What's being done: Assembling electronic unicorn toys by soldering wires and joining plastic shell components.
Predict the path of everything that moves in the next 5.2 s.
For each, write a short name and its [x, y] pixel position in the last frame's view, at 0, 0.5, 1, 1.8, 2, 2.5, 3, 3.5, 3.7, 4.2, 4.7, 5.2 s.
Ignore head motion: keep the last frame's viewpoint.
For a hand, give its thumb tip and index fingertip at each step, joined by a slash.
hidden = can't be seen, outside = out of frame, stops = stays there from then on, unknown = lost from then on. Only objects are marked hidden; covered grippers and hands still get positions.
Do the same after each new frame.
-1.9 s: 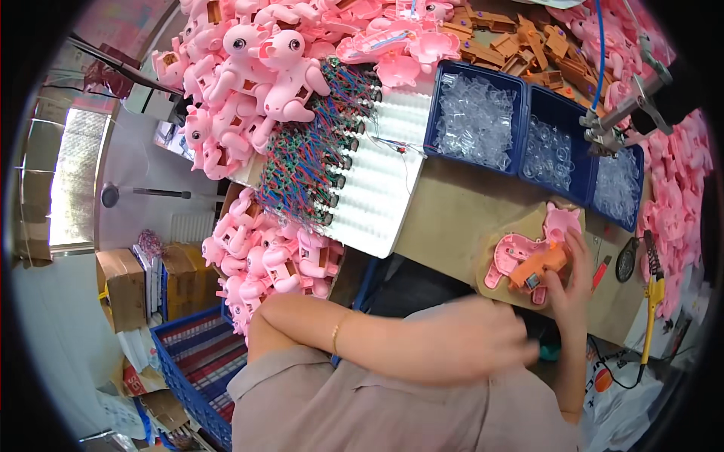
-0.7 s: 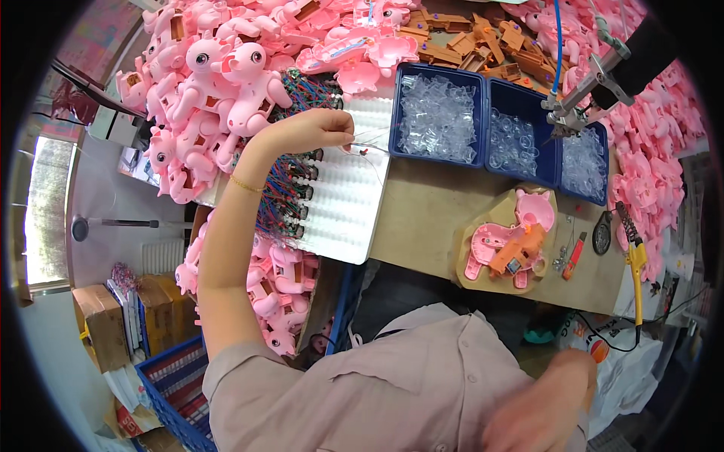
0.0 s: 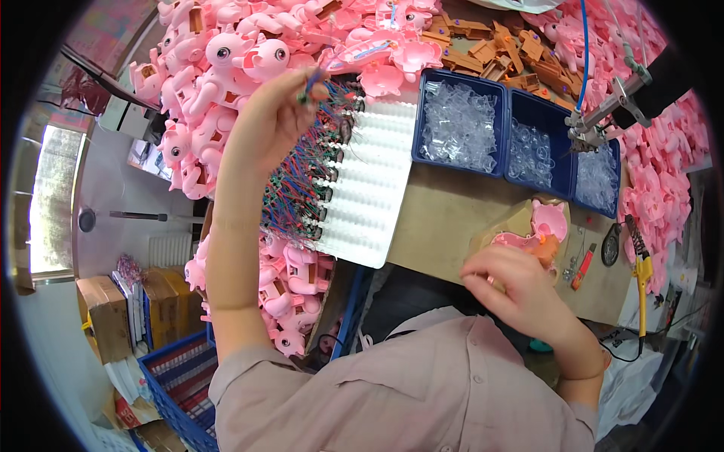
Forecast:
wire harness with circuit board, LEDs and speaker: [312, 90] [492, 248] [510, 262] [502, 253] [505, 253] [495, 252] [498, 256] [479, 257] [461, 258] [473, 237] [475, 313] [537, 249]
left hand: [304, 84]/[321, 84] [469, 255]/[469, 247] [475, 249]/[475, 239] [470, 248]/[475, 237] [476, 258]/[483, 251] [474, 245]/[475, 241] [469, 251]/[475, 239] [460, 251]/[461, 246] [457, 257]/[456, 254] [474, 245]/[468, 234] [418, 294]/[412, 287] [491, 245]/[494, 234]
right hand: [474, 275]/[471, 272] [542, 236]/[545, 219] [510, 266]/[513, 257] [524, 261]/[520, 248] [494, 246]/[493, 235] [503, 258]/[507, 248] [506, 258]/[508, 248] [507, 274]/[493, 253] [476, 282]/[477, 250] [515, 243]/[513, 237] [434, 269]/[428, 252] [622, 296]/[636, 289]

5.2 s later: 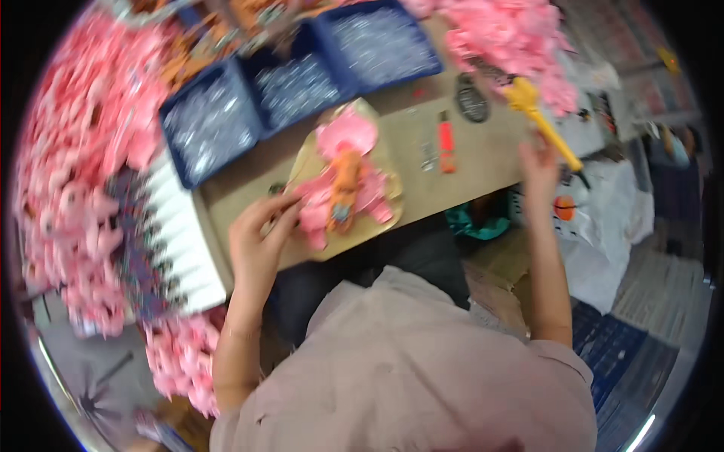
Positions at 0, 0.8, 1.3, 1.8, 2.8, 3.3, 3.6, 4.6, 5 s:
wire harness with circuit board, LEDs and speaker: [292, 198] [327, 231] [322, 238] [325, 237] [325, 238] [309, 227] [318, 237] [321, 240] [311, 235]
yellow soldering iron: [524, 97] [514, 181] [445, 269] [423, 260] [440, 261] [474, 224] [454, 234] [432, 240] [476, 216]
left hand: [295, 211]/[293, 199] [335, 236]/[331, 228] [332, 230]/[328, 226] [336, 229]/[330, 225] [332, 234]/[326, 225] [322, 223]/[319, 215] [332, 227]/[327, 224] [331, 228]/[326, 226] [311, 231]/[290, 195]
right hand: [522, 144]/[537, 127] [534, 215]/[544, 168] [451, 305]/[461, 268] [435, 288]/[428, 245] [449, 307]/[460, 267] [490, 284]/[520, 212] [473, 286]/[498, 217] [451, 293]/[458, 227] [491, 276]/[521, 205]

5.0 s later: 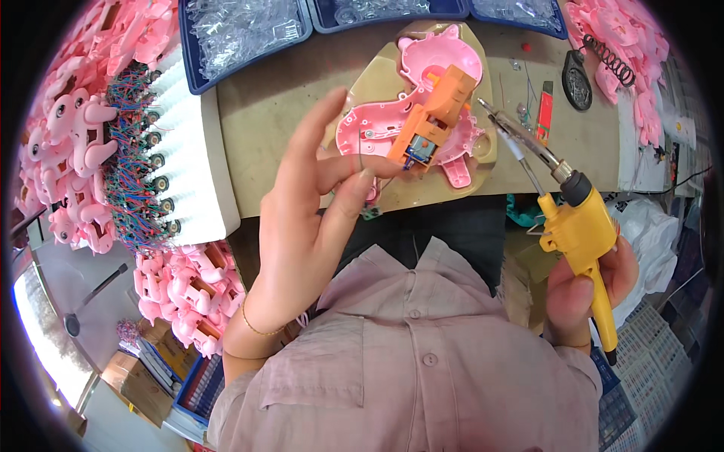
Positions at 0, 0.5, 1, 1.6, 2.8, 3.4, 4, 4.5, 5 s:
orange plastic gearbox: [433, 118] [433, 118] [433, 118] [433, 118] [421, 133] [400, 110] stops
wire harness with circuit board, LEDs and speaker: [369, 183] [370, 181] [372, 188] [378, 188] hidden [363, 177] [388, 166] stops
yellow soldering iron: [578, 229] [579, 240] [534, 258] [525, 251] [606, 205] [572, 213] [542, 228] [531, 237] [529, 235]
left hand: [370, 177]/[351, 115] [406, 178]/[397, 170] [404, 179]/[399, 174] [406, 182]/[402, 177] [422, 103]/[424, 91] [412, 157]/[404, 153] [419, 151]/[413, 151] unknown
right hand: [565, 306]/[621, 238] [573, 313]/[605, 244] [518, 314]/[574, 263] [517, 309]/[548, 258] [612, 234]/[621, 202] [577, 283]/[595, 215] [527, 294]/[582, 237] [527, 286]/[535, 219] [513, 292]/[566, 254]

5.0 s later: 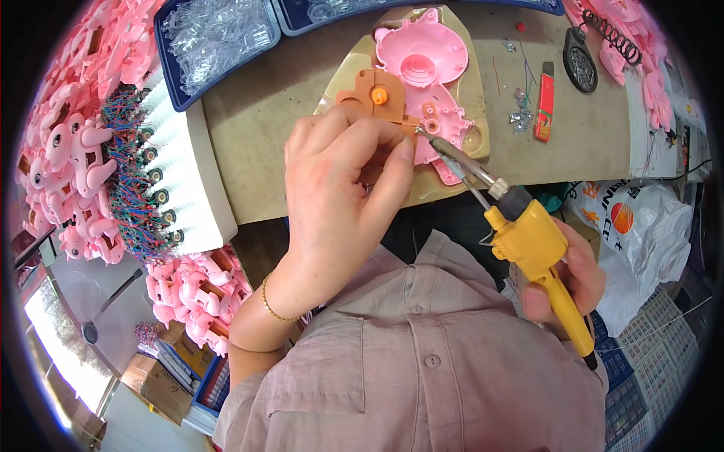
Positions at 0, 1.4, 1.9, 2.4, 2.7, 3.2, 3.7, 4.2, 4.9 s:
orange plastic gearbox: [380, 106] [381, 144] [383, 138] [380, 89] [413, 60] [411, 117] [409, 159] [406, 189] [406, 189]
wire harness with circuit board, LEDs and speaker: [373, 167] [344, 143] [338, 161] [304, 130] [285, 77] [331, 141] [335, 140] [335, 134] [332, 110]
yellow soldering iron: [527, 240] [651, 92] stops
left hand: [401, 151]/[393, 152] [345, 177]/[333, 163] [337, 169]/[329, 151] [314, 133]/[306, 123] [287, 99]/[291, 89] [331, 157]/[305, 119] [318, 168]/[306, 154] [338, 180]/[330, 143] [327, 184]/[329, 134]
right hand: [513, 296]/[569, 258] [404, 94]/[398, 71] [386, 96]/[385, 78] [404, 43]/[407, 37] [488, 29]/[490, 11] [345, 151]/[308, 120] [364, 146]/[360, 134] [351, 138]/[350, 122] [362, 127]/[363, 102]

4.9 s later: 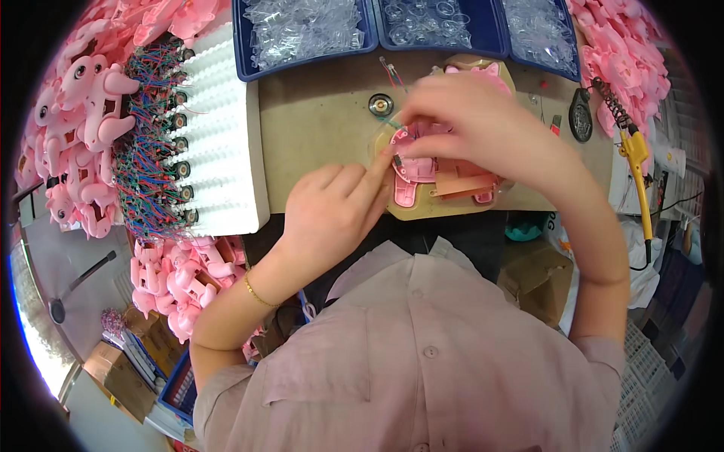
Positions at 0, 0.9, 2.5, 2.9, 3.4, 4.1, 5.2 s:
wire harness with circuit board, LEDs and speaker: [396, 127] [421, 116] [434, 114] [435, 116] [435, 112] [435, 110] [443, 113]
left hand: [371, 190]/[389, 146] [420, 125]/[411, 119] [432, 127]/[423, 112] [430, 127]/[425, 114] [425, 123]/[420, 109] [428, 125]/[424, 107] [431, 127]/[428, 109]
right hand: [423, 147]/[426, 127] [487, 98]/[479, 85] [465, 152]/[462, 143] [448, 157]/[447, 144] [452, 158]/[448, 146] [488, 163]/[479, 147] [448, 160]/[443, 145]

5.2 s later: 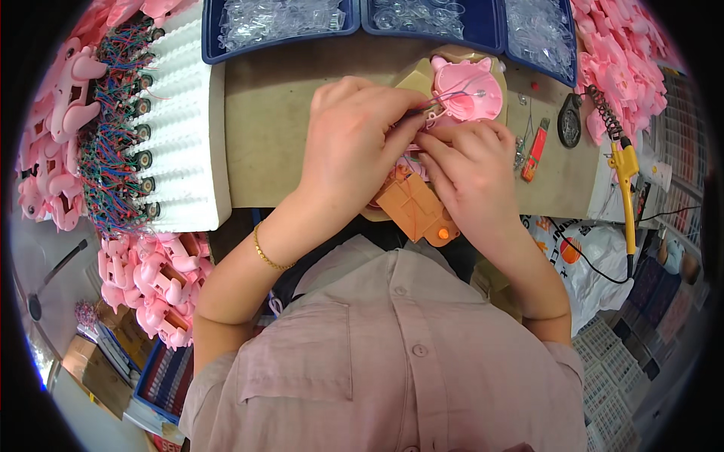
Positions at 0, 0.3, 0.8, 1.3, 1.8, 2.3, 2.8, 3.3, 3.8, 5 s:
orange plastic gearbox: [416, 207] [416, 207] [416, 207] [416, 207] [416, 207] [416, 207] [416, 207] [416, 207] [415, 205] [424, 157]
wire harness with circuit board, LEDs and speaker: [430, 106] [430, 116] [430, 109] [416, 106] [413, 94] [429, 88] [418, 114] [422, 105] [411, 101] [386, 107]
left hand: [416, 120]/[414, 100] [420, 125]/[418, 108] [419, 112]/[413, 99] [411, 114]/[404, 100] [409, 102]/[403, 88] [420, 99]/[414, 82] [422, 118]/[416, 104] [421, 111]/[419, 100] [409, 101]/[396, 88] [351, 202]/[378, 170]
right hand: [430, 157]/[427, 141] [433, 157]/[429, 140] [417, 154]/[425, 143] [409, 143]/[409, 136] [408, 128]/[411, 128] [430, 136]/[433, 122] [436, 160]/[432, 144] [438, 146]/[434, 133] [420, 239]/[446, 190] [449, 190]/[433, 126]

